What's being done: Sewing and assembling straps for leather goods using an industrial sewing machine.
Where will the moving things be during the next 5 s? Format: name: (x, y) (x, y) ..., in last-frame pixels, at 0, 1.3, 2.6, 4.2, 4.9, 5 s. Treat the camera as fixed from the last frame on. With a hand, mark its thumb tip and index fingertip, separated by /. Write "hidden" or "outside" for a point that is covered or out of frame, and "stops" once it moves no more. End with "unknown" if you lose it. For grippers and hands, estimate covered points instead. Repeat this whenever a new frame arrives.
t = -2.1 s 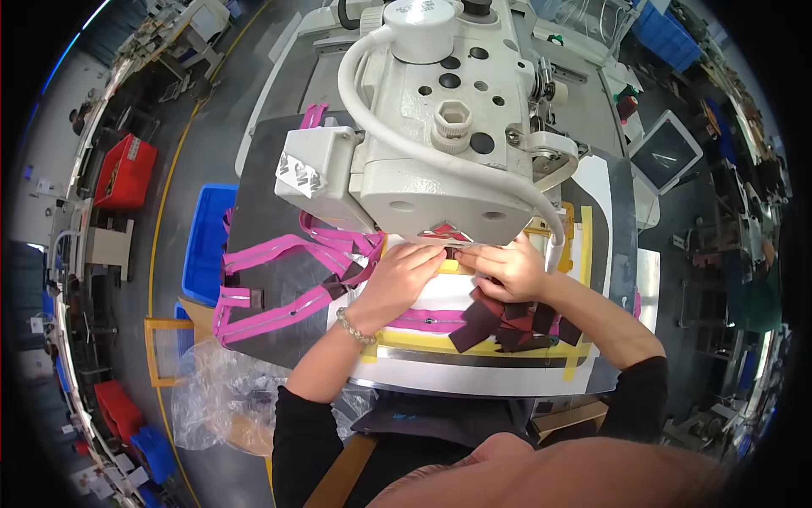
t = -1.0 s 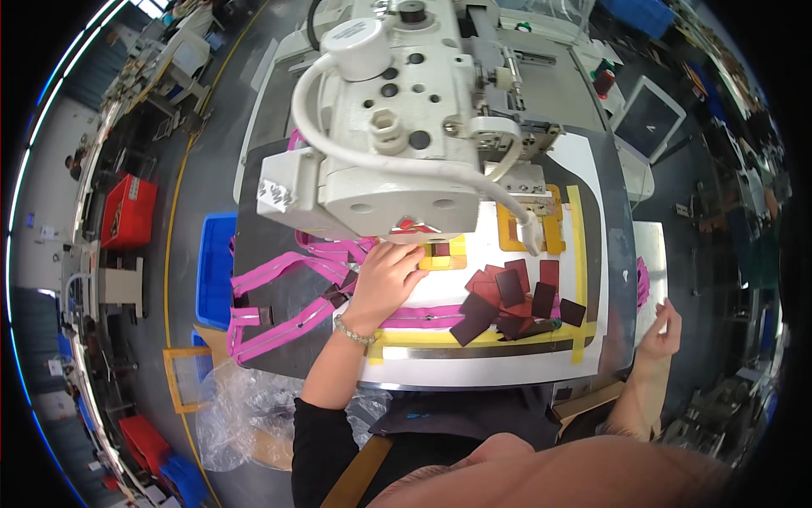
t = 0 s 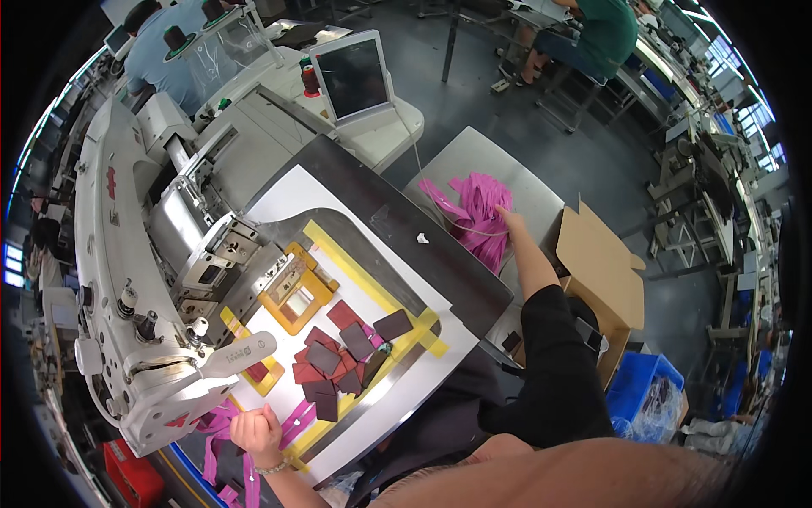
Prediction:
bundle of pink zippers: (485, 210) (530, 161) (345, 352) (378, 346) stops
right hand: (495, 205)/(506, 218) (557, 190)/(553, 165) (318, 389)/(312, 381) (381, 214)/(383, 208) (251, 328)/(249, 319) (259, 341)/(256, 331)

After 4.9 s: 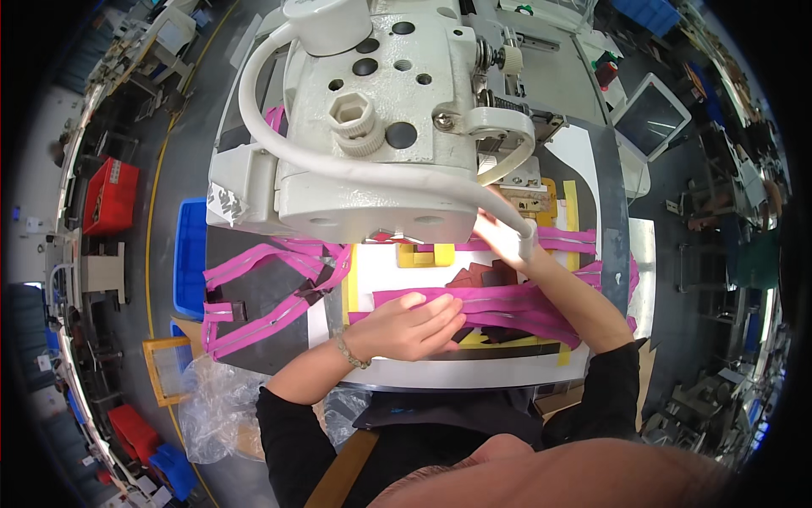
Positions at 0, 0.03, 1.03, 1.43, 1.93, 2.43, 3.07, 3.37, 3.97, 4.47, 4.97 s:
pink zipper strip: (546, 239) (543, 238) (570, 238) (576, 238) hidden hidden hidden hidden hidden hidden (573, 236)
left hand: (452, 341)/(459, 311) (453, 339)/(458, 309) (451, 333)/(445, 286) (452, 332)/(446, 287) (453, 333)/(446, 285) (454, 335)/(446, 287) (453, 336)/(445, 290) (455, 335)/(447, 289) (456, 335)/(447, 287) (456, 334)/(451, 290) (465, 330)/(461, 283)
right hand: (468, 204)/(462, 192) (463, 222)/(461, 208) (490, 269)/(477, 256) (489, 269)/(478, 256) (491, 267)/(484, 255) (493, 271)/(482, 255) (496, 263)/(479, 254) (502, 264)/(485, 254) (497, 278)/(484, 257) (492, 279)/(484, 256) (486, 266)/(466, 251)

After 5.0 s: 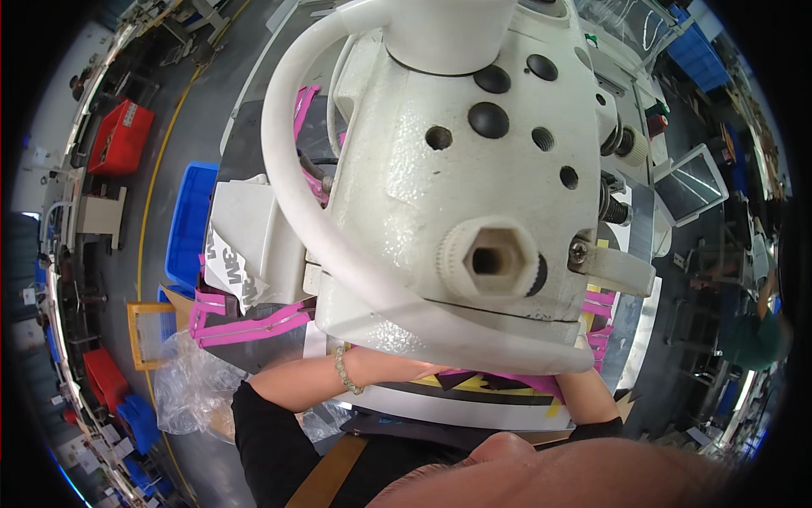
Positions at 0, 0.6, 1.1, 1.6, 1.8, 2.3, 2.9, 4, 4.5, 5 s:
pink zipper strip: (599, 302) (604, 303) (604, 304) (598, 304) (598, 304) (601, 304) (589, 300) (556, 291) (577, 296) (598, 302)
left hand: (469, 371)/(477, 323) (466, 370)/(475, 322) (474, 365)/(484, 316) (459, 373)/(461, 327) (461, 371)/(462, 324) (463, 368)/(470, 330) (420, 304)/(425, 282) (411, 306)/(418, 287) (414, 300)/(422, 288) (411, 303)/(424, 290)
right hand: (504, 310)/(488, 291) (500, 307)/(493, 292) (501, 309)/(492, 294) (498, 325)/(492, 311) (496, 323)/(491, 309) (499, 327)/(490, 313) (489, 322)/(477, 301) (480, 323)/(471, 305) (490, 322)/(473, 307) (483, 327)/(475, 310)

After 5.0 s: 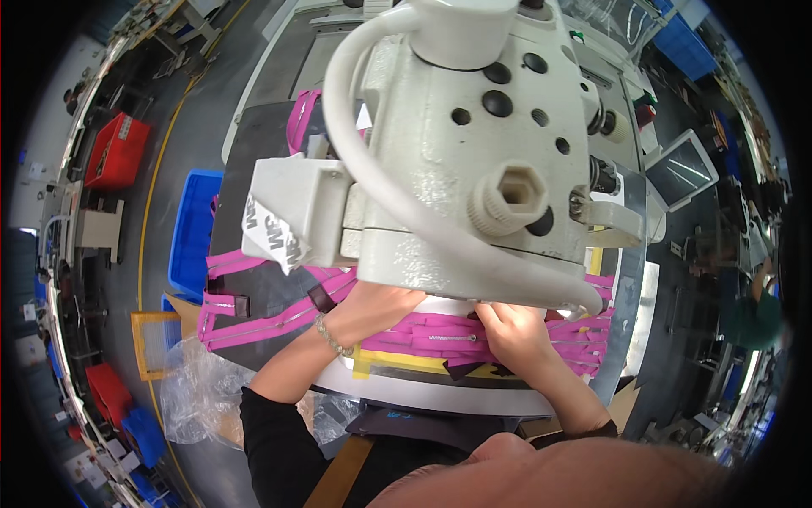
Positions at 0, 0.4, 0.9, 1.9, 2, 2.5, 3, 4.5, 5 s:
pink zipper strip: (596, 284) (585, 283) (586, 283) (578, 283) (577, 283) (532, 275) (521, 273) stops
left hand: (416, 297)/(428, 284) (420, 298)/(433, 282) (420, 299)/(436, 281) (431, 293)/(448, 269) (438, 294)/(453, 269) (437, 295)/(447, 266) (427, 289)/(426, 270) (427, 294)/(438, 268) (419, 291)/(427, 270)
right hand: (487, 317)/(478, 300) (483, 318)/(478, 298) (489, 314)/(475, 297) (458, 304)/(460, 283) (457, 303)/(460, 282) (455, 299)/(463, 275) stops

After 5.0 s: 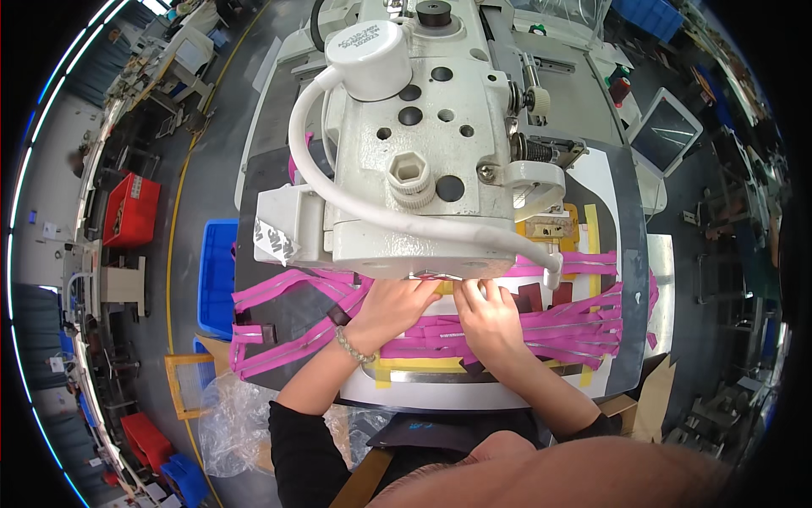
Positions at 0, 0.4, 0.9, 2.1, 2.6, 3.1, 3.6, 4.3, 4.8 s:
pink zipper strip: (527, 265) (528, 265) (531, 266) (536, 265) (526, 263) (523, 262) (521, 261) (522, 249) (516, 246)
pink zipper with leather ends: (285, 353) (285, 353) (285, 353) (285, 353) (285, 353) (285, 353) (285, 353) (261, 365) (260, 370)
left hand: (430, 299)/(434, 278) (433, 300)/(437, 278) (438, 297)/(446, 272) (438, 297)/(437, 278) (433, 295)/(443, 270) (434, 292)/(444, 265) (432, 291)/(443, 266) (419, 278)/(414, 257) (386, 237)/(417, 225)

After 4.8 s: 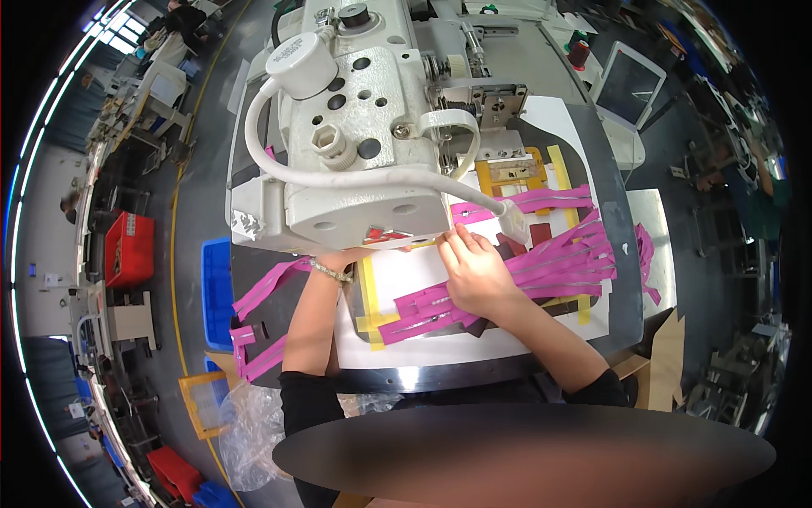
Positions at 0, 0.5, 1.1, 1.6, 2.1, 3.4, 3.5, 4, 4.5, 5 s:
pink zipper strip: (492, 208) (489, 208) (497, 222) (493, 224) (480, 229) (550, 226) (551, 225) (521, 241) (434, 290) (290, 255)
dark leather patch: hidden hidden (434, 239) (434, 239) (434, 239) (471, 246) (471, 236) (449, 265) hidden hidden
pink zipper with leather ends: (270, 279) (247, 260) (247, 260) (247, 260) (247, 260) (247, 260) (247, 260) (247, 260) (247, 260) hidden
pink zipper with leather ends: (264, 359) (244, 350) hidden hidden hidden hidden hidden hidden hidden hidden
left hand: (367, 218)/(395, 205) (391, 276)/(379, 243) (401, 287)/(389, 244) (403, 286)/(387, 243) (403, 286)/(387, 244) (438, 267)/(443, 243) (441, 265)/(444, 239) (438, 268)/(429, 252) (369, 272)/(352, 249) (245, 287)/(226, 278)
right hand: (453, 268)/(448, 241) (454, 267)/(447, 239) (462, 267)/(456, 250) (457, 200)/(465, 184) (491, 236)/(476, 213) (490, 255)/(479, 246) (491, 248)/(477, 236) (471, 288)/(452, 276) (444, 334)/(424, 330) (476, 321)/(463, 312)

